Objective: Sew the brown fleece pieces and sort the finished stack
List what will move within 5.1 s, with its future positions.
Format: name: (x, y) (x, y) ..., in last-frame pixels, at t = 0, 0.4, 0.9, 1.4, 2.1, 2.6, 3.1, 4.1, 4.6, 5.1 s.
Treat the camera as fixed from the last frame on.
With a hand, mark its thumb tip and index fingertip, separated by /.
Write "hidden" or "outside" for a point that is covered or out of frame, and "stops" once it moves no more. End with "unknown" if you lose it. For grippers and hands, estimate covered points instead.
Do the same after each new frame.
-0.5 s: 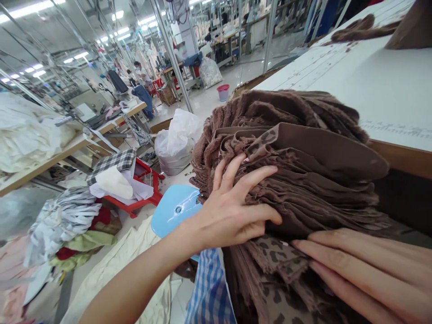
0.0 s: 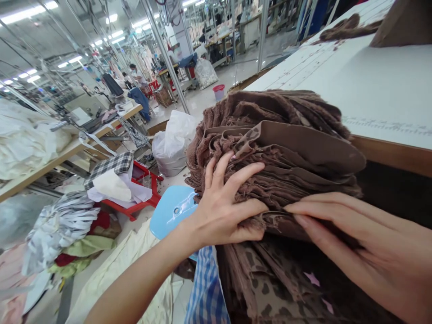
stack of brown leopard-print fleece pieces: (278, 193) (281, 199) (281, 200) (282, 200) (283, 202) (273, 206) (276, 204) (264, 199) (262, 194) (262, 193)
left hand: (267, 225)/(262, 211) (247, 216)/(260, 226) (247, 292)/(263, 228) (264, 255)/(262, 222) (254, 219)/(263, 212) (266, 274)/(265, 228) (251, 229)/(267, 212) (253, 226)/(250, 209) (233, 204)/(247, 207) (236, 207)/(244, 211)
right hand: (307, 225)/(293, 218) (316, 244)/(304, 228) (311, 250)/(295, 244) (302, 231)/(290, 227) unknown

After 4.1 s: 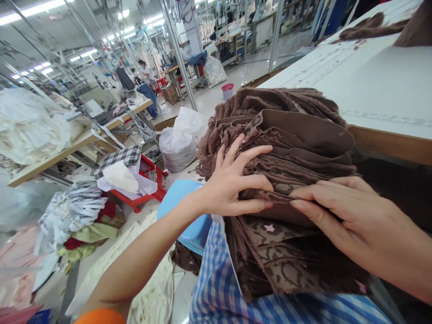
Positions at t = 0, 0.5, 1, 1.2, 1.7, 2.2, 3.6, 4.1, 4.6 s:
stack of brown leopard-print fleece pieces: (283, 180) (281, 177) (280, 176) (280, 174) (283, 176) (281, 174) (275, 179) (278, 179) (280, 179)
left hand: (270, 206)/(266, 193) (250, 187)/(263, 191) (253, 190)/(259, 195) (265, 228)/(262, 196) (263, 235)/(267, 207) (254, 200)/(265, 208) (256, 194)/(261, 202) (264, 232)/(263, 201) (259, 208)/(267, 198)
right hand: (302, 204)/(292, 204) (315, 237)/(287, 227) (293, 222)/(282, 222) (289, 208)/(285, 213) (291, 208)/(285, 213) (315, 268)/(281, 255) (300, 228)/(289, 219) unknown

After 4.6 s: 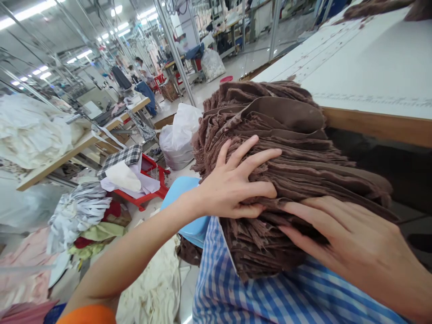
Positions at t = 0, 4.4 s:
left hand: (259, 204)/(267, 194) (249, 205)/(275, 192)
right hand: (292, 223)/(283, 214) (268, 237)/(266, 231)

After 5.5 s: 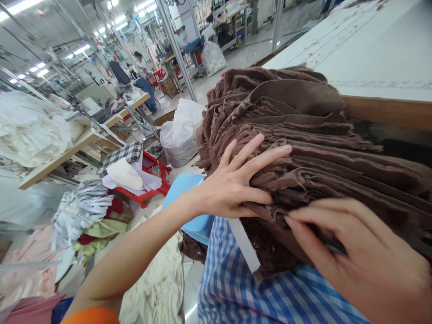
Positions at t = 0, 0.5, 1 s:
left hand: (261, 210)/(265, 202) (257, 203)/(273, 203) (255, 202)/(273, 203)
right hand: (294, 226)/(287, 224) (255, 266)/(234, 255) (278, 262)/(266, 251)

